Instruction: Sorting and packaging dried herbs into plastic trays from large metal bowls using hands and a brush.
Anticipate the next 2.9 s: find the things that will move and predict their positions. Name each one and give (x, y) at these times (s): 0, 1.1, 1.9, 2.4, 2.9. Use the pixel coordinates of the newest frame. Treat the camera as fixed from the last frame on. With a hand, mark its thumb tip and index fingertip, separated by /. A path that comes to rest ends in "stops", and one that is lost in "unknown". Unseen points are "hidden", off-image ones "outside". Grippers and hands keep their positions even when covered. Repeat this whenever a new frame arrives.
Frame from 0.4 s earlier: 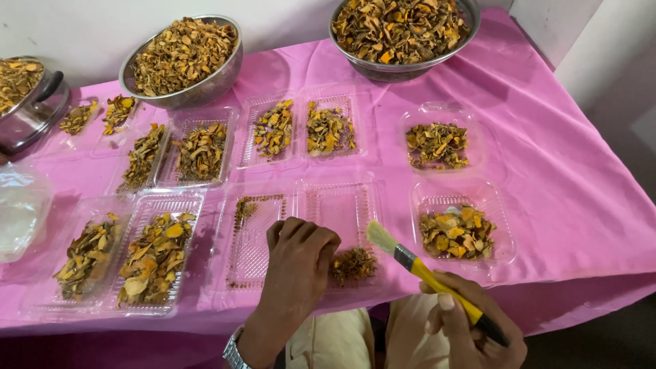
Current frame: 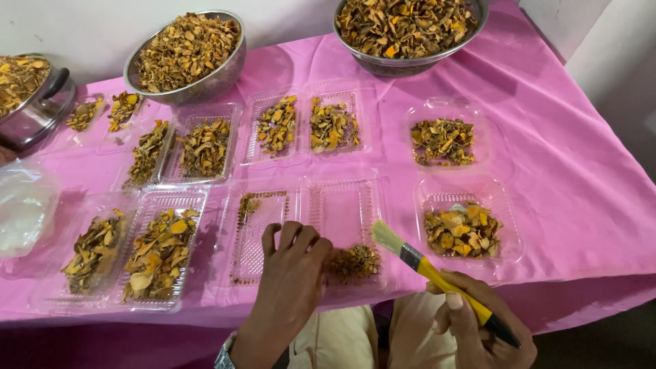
yellow-handled paintbrush: (444, 283) (455, 287) (457, 288) (440, 287) (457, 279)
left hand: (311, 270)/(328, 253) (357, 276)/(367, 268) (356, 271)/(366, 257) (344, 251)/(351, 244) (355, 249)/(361, 242)
right hand: (452, 291)/(442, 273) (466, 291)/(453, 275) (468, 293)/(456, 275) (447, 299)/(436, 280) (470, 288)/(449, 278)

